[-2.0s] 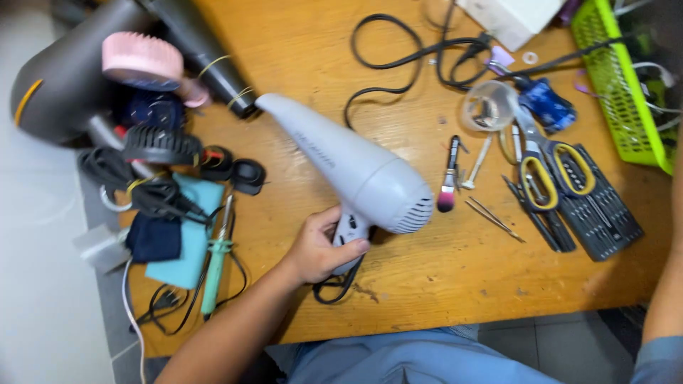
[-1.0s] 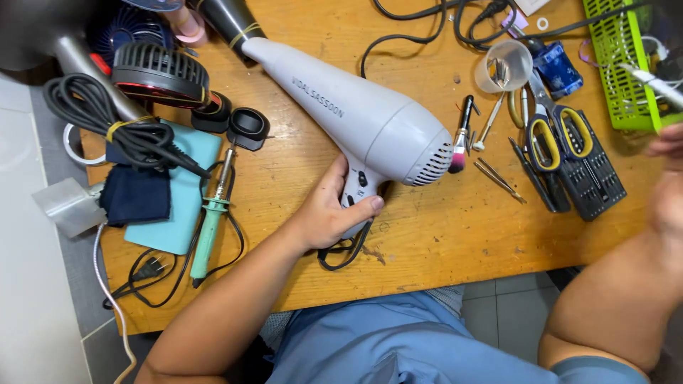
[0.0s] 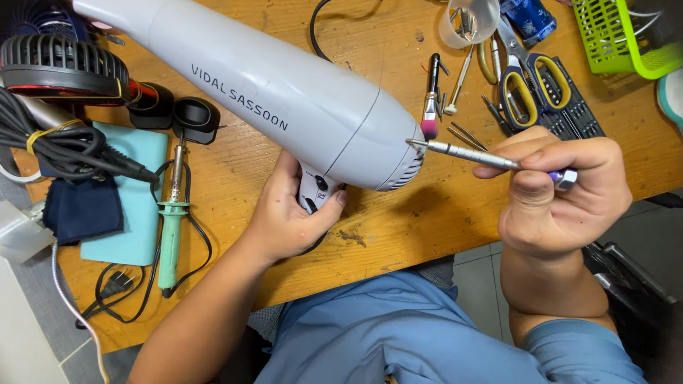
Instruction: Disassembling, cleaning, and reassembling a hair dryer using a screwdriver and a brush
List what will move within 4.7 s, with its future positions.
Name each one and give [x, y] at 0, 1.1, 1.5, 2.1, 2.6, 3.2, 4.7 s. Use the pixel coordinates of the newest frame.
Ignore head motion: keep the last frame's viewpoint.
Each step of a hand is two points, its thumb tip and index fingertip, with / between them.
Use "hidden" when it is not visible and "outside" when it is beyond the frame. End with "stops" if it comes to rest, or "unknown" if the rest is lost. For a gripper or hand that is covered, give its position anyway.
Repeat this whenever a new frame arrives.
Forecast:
light gray Vidal Sassoon hair dryer: [293, 105] [305, 109] [314, 111] [334, 125] [335, 126] [307, 128] [335, 132]
silver precision screwdriver with purple end: [489, 160] [495, 165] [493, 177] [479, 175] [476, 178] [507, 193] [467, 188]
left hand: [338, 194]/[321, 147] [336, 198]/[320, 162] [338, 200]/[320, 161] [337, 206]/[328, 172] [338, 210]/[327, 175] [330, 213]/[320, 184] [332, 211]/[324, 169]
right hand: [532, 174]/[545, 165] [523, 159]/[493, 158] [476, 184]/[492, 180] [467, 182]/[503, 180] [466, 187]/[502, 183] [490, 209]/[504, 188] [479, 187]/[491, 197]

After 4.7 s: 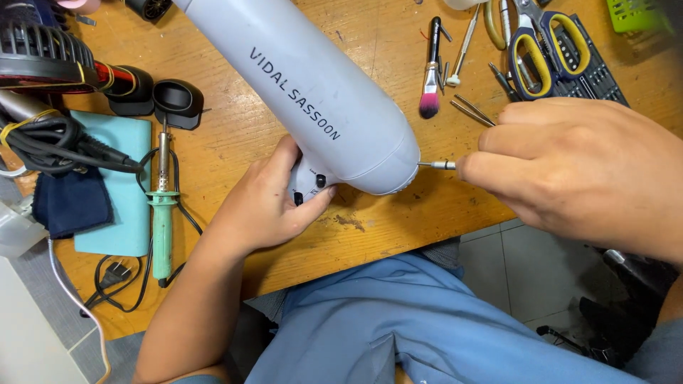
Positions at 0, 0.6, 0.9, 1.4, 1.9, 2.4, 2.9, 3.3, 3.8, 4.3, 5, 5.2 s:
light gray Vidal Sassoon hair dryer: [326, 109] [330, 111] [324, 96] [320, 89] [316, 86] [323, 90] [329, 93] [318, 81] [282, 81] [302, 121] [272, 117] [282, 116]
silver precision screwdriver with purple end: [470, 166] [475, 169] [479, 164] [463, 174] [453, 169] [444, 164] [439, 161] [477, 152] [434, 156] [436, 187] [341, 196] [326, 206]
left hand: [326, 194]/[316, 149] [329, 195]/[318, 151] [332, 191]/[319, 155] [330, 186]/[318, 147] [326, 185]/[305, 146] [328, 184]/[306, 137] [330, 184]/[307, 133] [337, 178]/[311, 146] [328, 181]/[321, 150] [286, 233]/[320, 205] [289, 203]/[314, 166] [319, 195]/[323, 170]
right hand: [483, 165]/[497, 175] [478, 172]/[486, 171] [469, 172]/[486, 168] [477, 180]/[458, 167] [460, 172]/[458, 169] [452, 163]/[451, 159] [467, 151]/[460, 166] [466, 159]/[461, 152] [437, 165]/[429, 147] [431, 188]/[429, 158] [348, 203]/[336, 185] [331, 217]/[315, 200]

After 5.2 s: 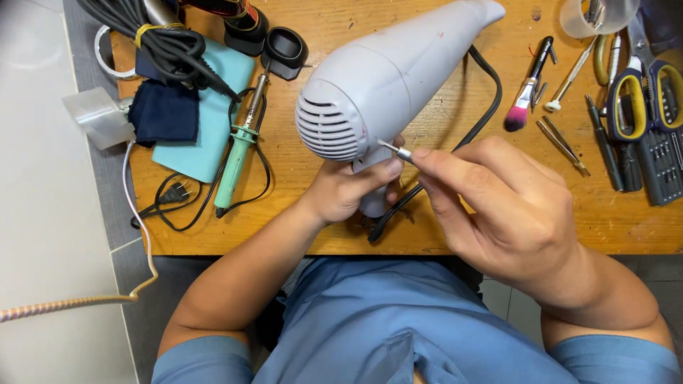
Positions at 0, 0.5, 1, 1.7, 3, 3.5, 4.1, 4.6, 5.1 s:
light gray Vidal Sassoon hair dryer: [384, 83] [392, 88] [406, 102] [410, 106] [395, 100] [427, 112] [458, 126] [455, 129] [457, 119]
silver precision screwdriver with purple end: [427, 164] [445, 170] [479, 184] [501, 181] [471, 164] [517, 107] [551, 143] stops
left hand: [394, 166]/[402, 146] [412, 174]/[402, 196] [412, 189]/[415, 172] [409, 188]/[414, 184] [393, 190]/[403, 171] [399, 196]/[424, 175] [403, 183]/[387, 108] [406, 190]/[393, 125] [396, 185]/[387, 106]
right hand: [428, 176]/[419, 156] [448, 185]/[443, 170] [485, 200]/[479, 186] [506, 200]/[476, 181] [459, 179]/[452, 149] [440, 151]/[511, 98] [470, 148]/[539, 128] stops

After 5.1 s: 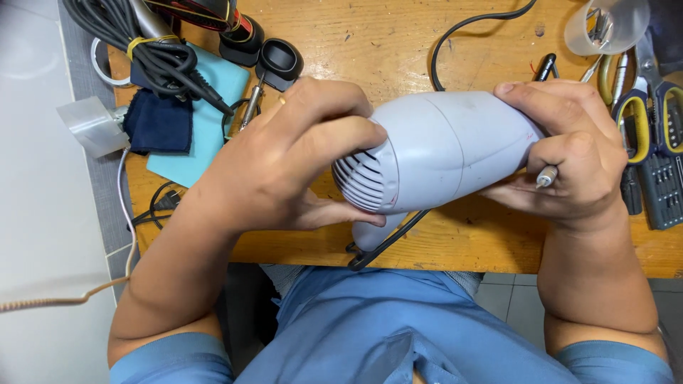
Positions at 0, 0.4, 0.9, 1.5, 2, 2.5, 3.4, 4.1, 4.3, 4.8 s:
light gray Vidal Sassoon hair dryer: [448, 147] [435, 159] [426, 167] [407, 175] [407, 184] [406, 172] [405, 170] [409, 198] [413, 211] [416, 217]
silver precision screwdriver with purple end: [547, 175] [529, 197] [501, 125] [465, 145] [466, 168] [465, 156] [515, 131] stops
left hand: [382, 214]/[374, 137] [370, 235]/[366, 122] [357, 201]/[364, 116] [346, 164]/[365, 111] [345, 146]/[368, 118] [358, 147]/[366, 112] [348, 148]/[363, 116] [344, 181]/[368, 139] [341, 194]/[368, 146] [337, 204]/[371, 154]
right hand: [463, 168]/[533, 161] [460, 196]/[521, 175] [463, 218]/[499, 135] [441, 234]/[467, 167] [436, 252]/[472, 191] [431, 240]/[476, 176] [440, 213]/[459, 148] [449, 261]/[444, 175] [456, 269]/[449, 181] [457, 278]/[451, 191]

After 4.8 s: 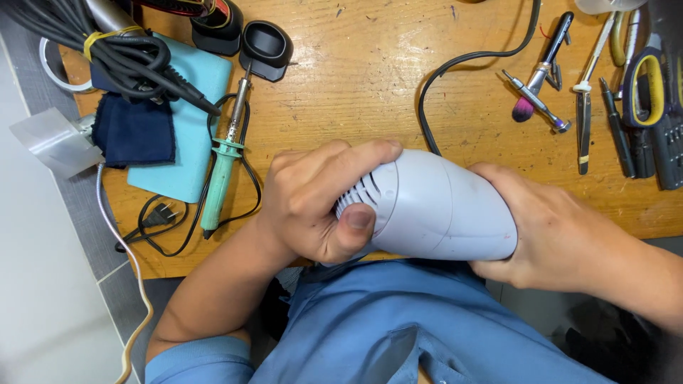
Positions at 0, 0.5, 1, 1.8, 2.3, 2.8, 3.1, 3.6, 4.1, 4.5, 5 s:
light gray Vidal Sassoon hair dryer: [440, 208] [444, 207] [449, 222] [439, 194] [439, 193] [427, 193] [425, 192] [423, 192] [474, 134] [556, 165] [468, 122]
left hand: [367, 210]/[392, 145] [374, 194]/[399, 147] [368, 221]/[399, 159] [405, 247]/[380, 176] [411, 241]/[390, 175] [403, 232]/[372, 171] [401, 224]/[370, 169] [398, 226]/[367, 170] [390, 188]/[396, 82] [436, 289]/[465, 204] [430, 233]/[421, 153]
right hand: [479, 264]/[466, 174] [478, 266]/[469, 176] [480, 281]/[461, 187] [501, 251]/[459, 181] [502, 240]/[460, 188] [494, 241]/[437, 184] [494, 241]/[440, 185] [494, 239]/[452, 188] [516, 221]/[481, 159] [544, 190]/[575, 70] [467, 228]/[534, 196]

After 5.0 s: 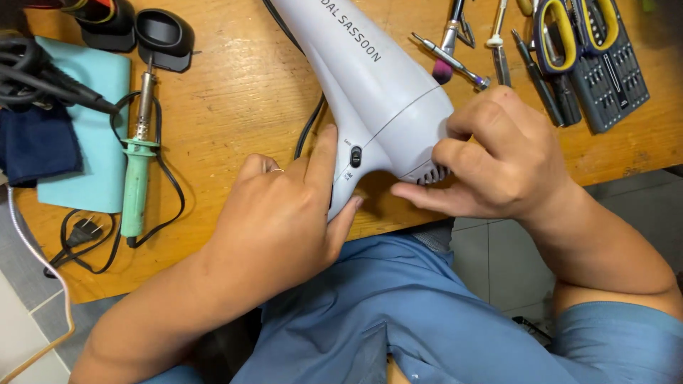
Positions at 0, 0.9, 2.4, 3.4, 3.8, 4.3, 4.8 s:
light gray Vidal Sassoon hair dryer: [368, 85] [376, 91] [336, 53] [338, 54] [339, 54] [338, 55] [324, 64]
left hand: [358, 206]/[331, 125] [365, 187]/[336, 118] [354, 166]/[323, 123] [346, 165]/[318, 131] stops
right hand: [389, 194]/[443, 150] [376, 166]/[437, 156] [560, 80]/[552, 70] [520, 33]/[516, 36] [495, 19]/[500, 8] [491, 24]/outside [470, 45]/[476, 30]

